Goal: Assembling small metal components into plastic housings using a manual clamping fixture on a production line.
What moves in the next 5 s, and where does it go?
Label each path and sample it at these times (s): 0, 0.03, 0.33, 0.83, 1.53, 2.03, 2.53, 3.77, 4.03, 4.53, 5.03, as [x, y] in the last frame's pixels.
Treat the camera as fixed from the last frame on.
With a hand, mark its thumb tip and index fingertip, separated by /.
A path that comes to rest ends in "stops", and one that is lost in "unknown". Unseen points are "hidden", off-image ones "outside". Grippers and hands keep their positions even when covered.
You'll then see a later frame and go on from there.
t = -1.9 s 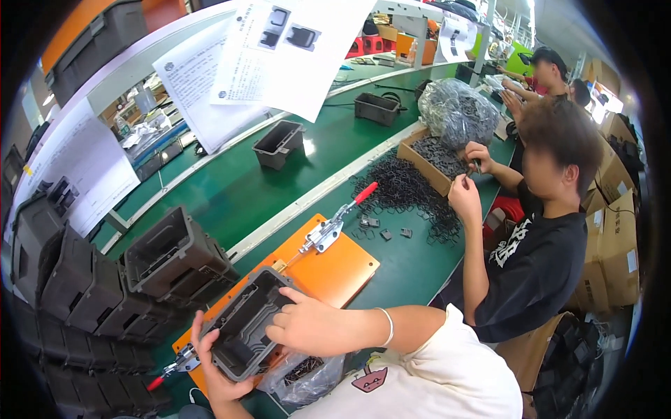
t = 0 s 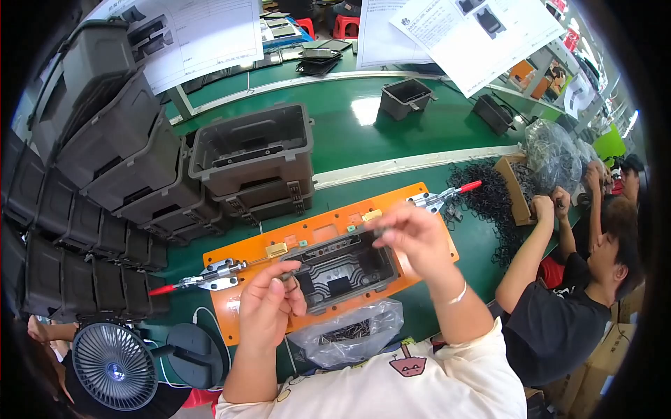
small gray latch clip: [377, 230] [374, 223] [359, 217] stops
small gray latch clip: [287, 277] [286, 276] [301, 278] [300, 282] [291, 241] stops
left hand: [274, 281]/[293, 265] [275, 280]/[294, 265] [295, 280]/[306, 267] [304, 286]/[305, 277] [290, 240]/[286, 239] [290, 241]/[287, 220] [338, 353]/[339, 345] [275, 260]/[276, 250] [265, 272]/[277, 250] [151, 293]/[154, 288] [128, 269]/[136, 272]
right hand: [378, 243]/[375, 230] [380, 227]/[377, 215] [363, 217]/[356, 208] [356, 221]/[352, 210] [354, 274]/[360, 268] [352, 262]/[360, 220] [365, 340]/[360, 335] [314, 246]/[306, 233] [298, 246]/[293, 230] [298, 251]/[298, 233] [297, 249]/[300, 235]

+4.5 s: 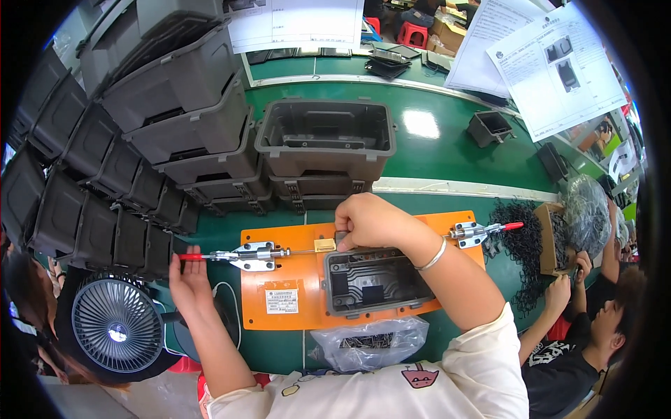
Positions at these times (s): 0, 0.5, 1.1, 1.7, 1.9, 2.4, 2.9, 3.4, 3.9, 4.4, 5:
red-handled toggle clamp lever: [190, 257] [184, 249] [278, 243] [188, 257] [188, 257] [188, 257] [188, 257] [185, 259] [186, 258] [189, 244] [181, 247]
red-handled toggle clamp lever: [513, 226] [513, 226] [513, 226] [511, 223] [516, 212] [519, 215] [513, 226] stops
left hand: [174, 256]/[176, 251] [158, 228]/[166, 233] [289, 237]/[282, 242] [403, 251]/[394, 215] [408, 247]/[399, 214] [383, 306]/[377, 276] [180, 280]/[182, 267] [170, 278]/[174, 263] [170, 271]/[177, 258] [172, 235]/[173, 230] [167, 237]/[169, 230]
right hand: [342, 249]/[346, 232] [341, 247]/[347, 234] [339, 246]/[349, 232] [530, 210]/[514, 210] [543, 186]/[522, 200] [538, 194]/[542, 186] [346, 244]/[348, 230] [343, 245]/[341, 232] [350, 246]/[349, 234] [352, 246]/[354, 239] [353, 246]/[357, 241]

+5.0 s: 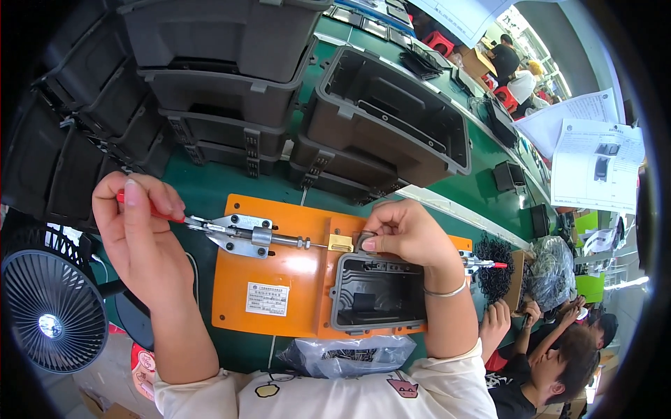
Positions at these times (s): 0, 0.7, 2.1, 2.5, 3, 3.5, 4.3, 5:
dark gray plastic housing: hidden hidden [394, 91] [460, 149] [384, 276] [379, 278] [394, 294] [382, 289]
red-handled toggle clamp lever: [147, 206] [277, 227] [147, 214] stops
small gray latch clip: hidden hidden hidden hidden hidden hidden [445, 287] [443, 307]
left hand: [128, 187]/[135, 175] [309, 214]/[291, 226] [343, 289]/[333, 287] [341, 293]/[331, 290] [335, 318]/[319, 270] [349, 344]/[345, 234] [374, 323]/[382, 305] [388, 300]/[388, 293]
right hand: [362, 247]/[367, 242] [354, 239]/[359, 235] [407, 161]/[415, 131] [448, 156]/[455, 154] [308, 357]/[339, 305] [456, 273]/[466, 272] [434, 288]/[447, 280] [394, 341]/[415, 316]

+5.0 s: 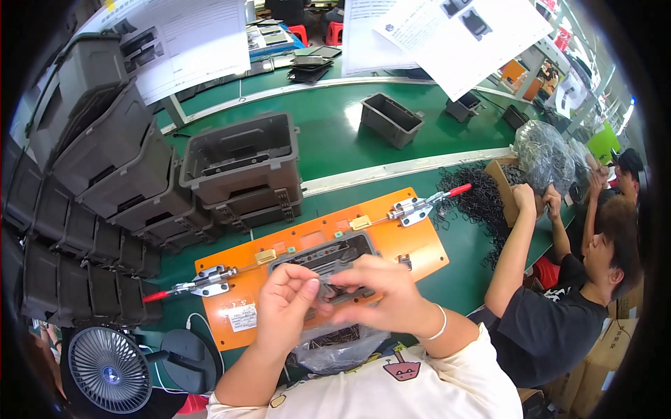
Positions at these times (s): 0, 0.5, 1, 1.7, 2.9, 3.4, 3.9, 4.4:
small gray latch clip: [338, 288] [339, 271] [348, 222] [343, 223] hidden hidden [341, 225] [341, 225]
small gray latch clip: [320, 292] [284, 284] [253, 295] [247, 286] [287, 246] stops
left hand: [314, 281]/[314, 276] [294, 296]/[286, 269] [256, 296]/[263, 279] [241, 291]/[254, 271] [296, 296]/[292, 282] [295, 296]/[292, 284] [342, 339]/[340, 328] [335, 353]/[333, 347]
right hand: [335, 313]/[333, 284] [342, 275]/[335, 263] [350, 222]/[346, 213] [346, 224]/[346, 210] [288, 244]/[290, 240] [291, 247]/[287, 237] [354, 306]/[348, 303] [367, 337]/[359, 335]

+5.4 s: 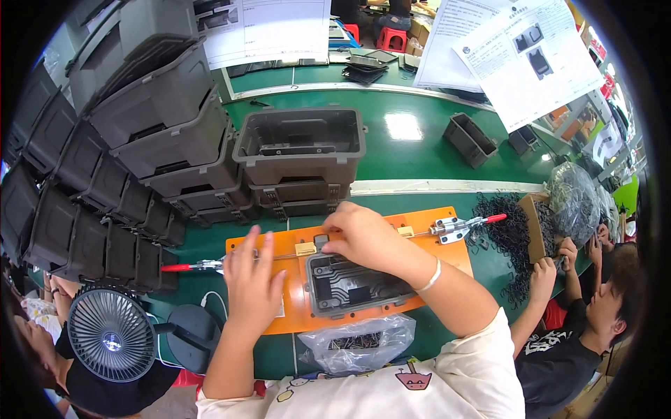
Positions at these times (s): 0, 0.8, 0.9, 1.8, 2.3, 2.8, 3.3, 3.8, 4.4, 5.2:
red-handled toggle clamp lever: [176, 268] [165, 258] [166, 259] [160, 267] [176, 269] stops
red-handled toggle clamp lever: [496, 218] [496, 218] [496, 218] [496, 218] [498, 215] [499, 211] [499, 207] [493, 212] [495, 205] [413, 219]
left hand: [278, 272]/[269, 241] [143, 238]/[154, 245] [143, 237]/[154, 244] [147, 251]/[125, 251] [389, 250]/[378, 224] [383, 249]/[374, 215] [371, 231]/[370, 228] [365, 231]/[367, 231] [376, 256]/[367, 235] [381, 250]/[372, 243]
right hand: [331, 244]/[330, 229] [322, 252]/[326, 239] [322, 252]/[326, 238] [428, 228]/[435, 217] [519, 201]/[505, 205] [406, 216]/[413, 196] [510, 191]/[507, 188] [510, 198]/[505, 194] [515, 174]/[507, 192] [412, 207]/[425, 220]

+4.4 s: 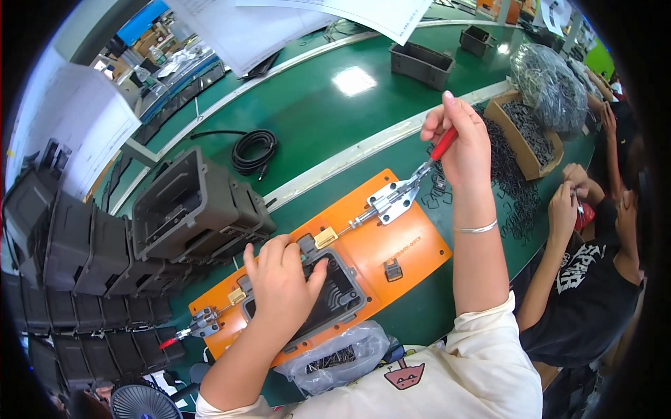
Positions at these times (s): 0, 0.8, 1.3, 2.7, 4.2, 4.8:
dark gray plastic housing: [312, 299] [310, 298] [306, 297] [286, 321] [338, 86] [338, 86]
dark gray plastic housing: hidden hidden hidden [127, 198] [324, 381] [289, 312]
red-handled toggle clamp lever: [445, 142] [350, 203] [377, 170] [453, 153] stops
small gray latch clip: [306, 244] [308, 240] [308, 239] [342, 219] hidden hidden
left hand: [321, 265]/[298, 250] [324, 257]/[307, 255] [322, 260]/[304, 251] [279, 338]/[255, 348] [310, 386]/[306, 373] [264, 379]/[245, 318]
right hand: [449, 93]/[449, 122] [330, 199]/[355, 206] [343, 171]/[372, 184] [383, 246]/[404, 250] [413, 343]/[372, 259] [326, 337]/[304, 322]

